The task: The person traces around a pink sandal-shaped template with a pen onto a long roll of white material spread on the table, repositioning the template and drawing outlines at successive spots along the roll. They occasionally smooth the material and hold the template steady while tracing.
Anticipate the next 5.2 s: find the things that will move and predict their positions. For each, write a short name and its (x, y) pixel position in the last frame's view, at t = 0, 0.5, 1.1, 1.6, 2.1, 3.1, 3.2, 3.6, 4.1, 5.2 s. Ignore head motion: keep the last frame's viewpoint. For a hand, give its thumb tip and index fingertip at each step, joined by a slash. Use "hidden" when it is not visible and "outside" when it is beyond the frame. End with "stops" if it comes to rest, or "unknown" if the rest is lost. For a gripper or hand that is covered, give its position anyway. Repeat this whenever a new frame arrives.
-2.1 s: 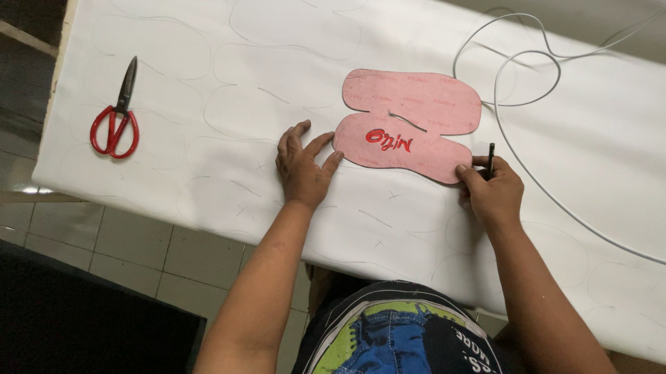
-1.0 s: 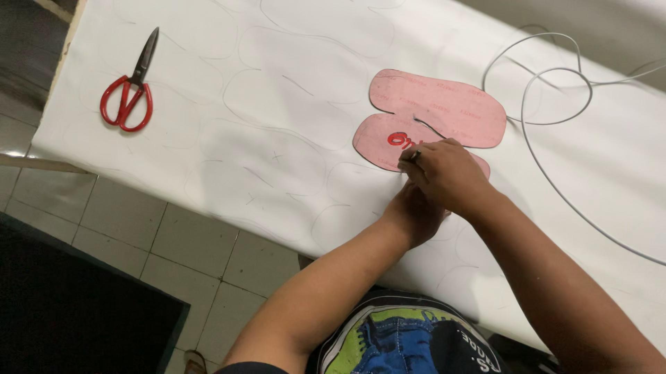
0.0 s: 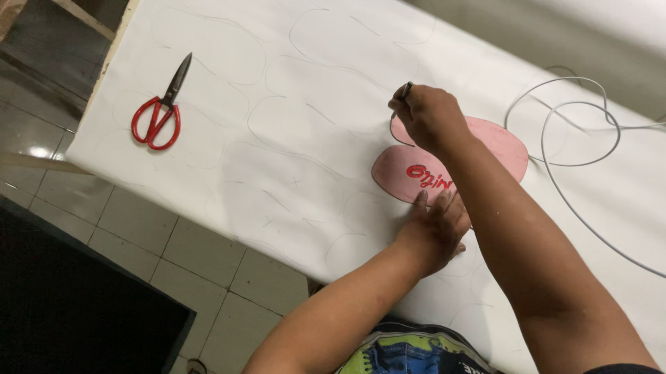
pink sandal-shaped template: (458, 162) (447, 166) stops
dark pen: (403, 95) (538, 141) (588, 144) (523, 199) (530, 129) (529, 239) (517, 251) (432, 218) (468, 169) (526, 217)
white cable: (564, 125) (564, 125) (576, 135) (645, 226) stops
left hand: (462, 249)/(468, 205) (454, 250)/(464, 204) (454, 251)/(462, 206) (454, 251)/(462, 206) (455, 250)/(461, 207) (451, 224)/(457, 206) (460, 200)/(462, 194) (460, 170)/(458, 190) (430, 210)/(442, 201) (380, 162)/(370, 152)
right hand: (393, 103)/(399, 104) (526, 140)/(527, 141) (577, 155)/(566, 159) (519, 196)/(510, 228) (523, 125)/(519, 124) (517, 236)/(520, 233) (504, 244)/(509, 241) (419, 218)/(421, 212) (465, 169)/(459, 165) (505, 222)/(499, 220)

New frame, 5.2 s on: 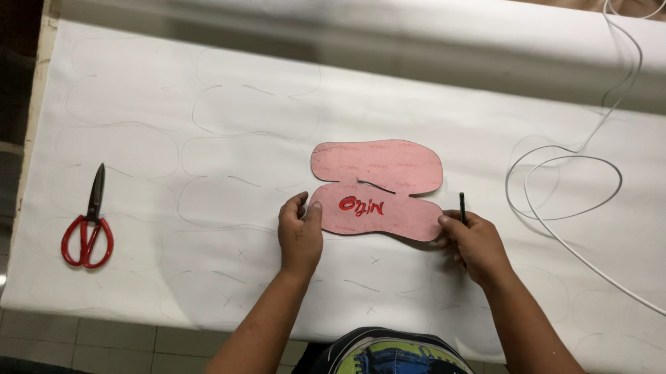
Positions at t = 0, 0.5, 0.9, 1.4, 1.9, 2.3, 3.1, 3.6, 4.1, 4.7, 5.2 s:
pink sandal-shaped template: (377, 188) (392, 112) (393, 113) (392, 113) (394, 111) (395, 107) (391, 94) (391, 95) (390, 96) (389, 90) (392, 96)
dark pen: (462, 209) (468, 123) (496, 19) (485, 37) (494, 1) (463, 140) (461, 135) (462, 135) (462, 138) (399, 85) (347, 122)
roll of white material: (375, 31) (375, 31) (360, 14) (348, 45) (346, 11) (337, 15) stops
left hand: (315, 204)/(305, 196) (348, 147)/(339, 121) (354, 160)/(343, 125) (354, 159)/(344, 123) (354, 155)/(337, 123) (354, 148)/(326, 116) (339, 139)/(309, 108) (337, 140)/(312, 110) (338, 141)/(318, 114) (425, 164)/(407, 122) (420, 152)/(420, 138)
right hand: (446, 220)/(442, 218) (451, 134)/(466, 131) (478, 47)/(498, 9) (466, 76)/(481, 48) (486, 13)/outside (440, 163)/(466, 135) (441, 142)/(459, 121) (441, 147)/(456, 120) (441, 148)/(456, 122) (384, 94)/(385, 95) (346, 132)/(358, 130)

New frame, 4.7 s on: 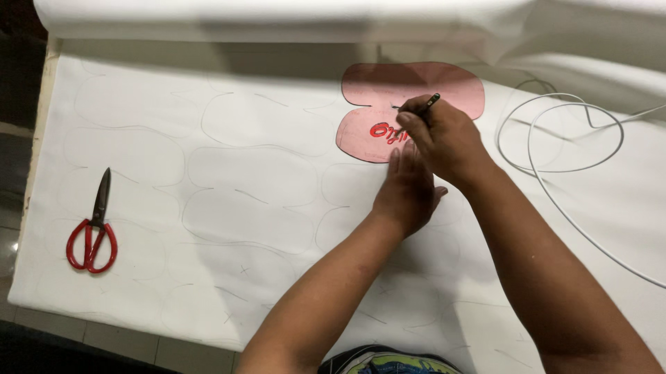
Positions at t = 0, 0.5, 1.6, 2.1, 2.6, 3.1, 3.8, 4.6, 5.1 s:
pink sandal-shaped template: (410, 109) (413, 114) (416, 115) (411, 114) (413, 116) (413, 117) (410, 114) (409, 117) (413, 215)
dark pen: (421, 110) (362, 143) (373, 41) (515, 86) (501, 137) (405, 165) (434, 110) (499, 151) (479, 253)
left hand: (444, 192)/(428, 145) (439, 179)/(440, 162) (421, 138)/(416, 92) (402, 144)/(434, 101) (408, 155)/(431, 105) (394, 147)/(422, 96) (403, 145)/(388, 118) (390, 136)/(383, 120) (361, 170)/(349, 151)
right hand: (404, 119)/(405, 118) (359, 154)/(373, 152) (362, 48)/(367, 47) (499, 87)/(501, 88) (485, 135)/(488, 134) (390, 167)/(393, 163) (425, 106)/(425, 108) (485, 157)/(485, 155) (460, 264)/(463, 273)

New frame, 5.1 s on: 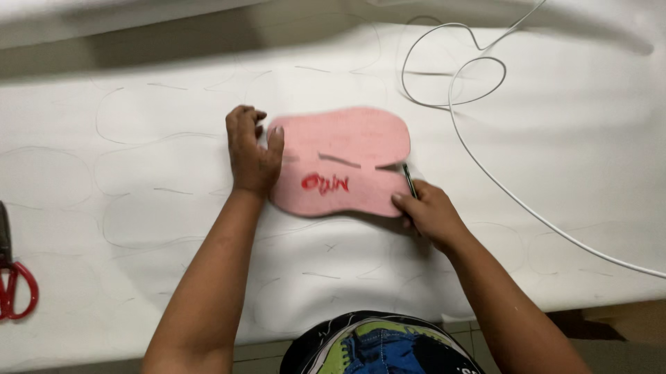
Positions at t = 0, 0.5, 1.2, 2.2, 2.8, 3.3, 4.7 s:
pink sandal-shaped template: (340, 162) (467, 190) (471, 166) (468, 171) (468, 171) (467, 170) (459, 166)
dark pen: (410, 182) (559, 197) (545, 179) (542, 182) (537, 185) (537, 184) (499, 207)
left hand: (278, 130)/(262, 115) (413, 243)/(391, 207) (413, 226)/(402, 209) (411, 222)/(401, 210) (411, 221)/(398, 210) (410, 219)/(398, 210) (517, 240)/(498, 204)
right hand: (396, 197)/(402, 205) (532, 206)/(532, 208) (529, 194)/(530, 199) (526, 196)/(533, 191) (524, 199)/(529, 199) (523, 198)/(527, 201) (491, 215)/(488, 206)

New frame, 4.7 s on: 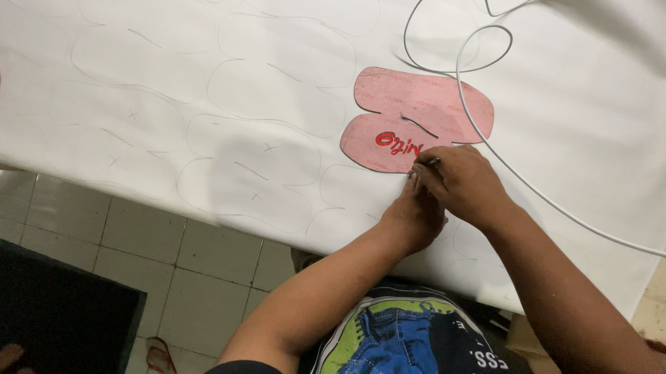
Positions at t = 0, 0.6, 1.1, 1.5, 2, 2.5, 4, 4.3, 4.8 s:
dark pen: (429, 163) (502, 176) (487, 184) (485, 184) (431, 161) (431, 170) (440, 62) (523, 111) (479, 152)
left hand: (446, 220)/(442, 178) (353, 162)/(336, 129) (348, 159)/(341, 133) (347, 165)/(352, 145) (447, 219)/(440, 173) (447, 220)/(447, 199) (436, 212)/(449, 175) (432, 209)/(449, 176) (434, 200)/(452, 176)
right hand: (417, 168)/(419, 160) (467, 201)/(498, 163) (457, 198)/(481, 164) (458, 198)/(482, 163) (427, 168)/(424, 154) (420, 179)/(423, 170) (433, 65)/(436, 62) (512, 111)/(518, 108) (468, 152)/(470, 148)

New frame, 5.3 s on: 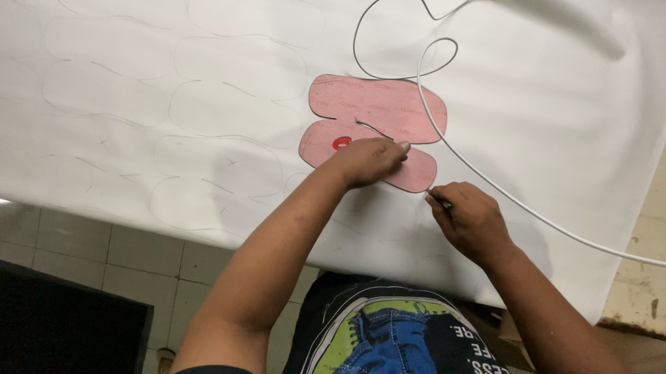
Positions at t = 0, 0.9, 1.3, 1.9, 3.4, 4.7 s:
pink sandal-shaped template: (374, 130) (371, 129) (371, 126) (370, 124) (376, 9) (410, 23)
dark pen: (440, 199) (401, 139) (386, 125) (413, 122) (446, 25) (483, 42)
white cable: (414, 45) (414, 45) (414, 45) (414, 45) (598, 100) (574, 68)
left hand: (406, 146)/(399, 158) (371, 182)/(386, 168) (366, 183)/(385, 168) (358, 169)/(368, 147) (585, 154)/(579, 140) (333, 61)/(330, 39)
right hand: (430, 200)/(436, 196) (396, 138)/(395, 136) (379, 124)/(381, 124) (401, 116)/(399, 116) (435, 37)/(436, 40) (465, 60)/(471, 60)

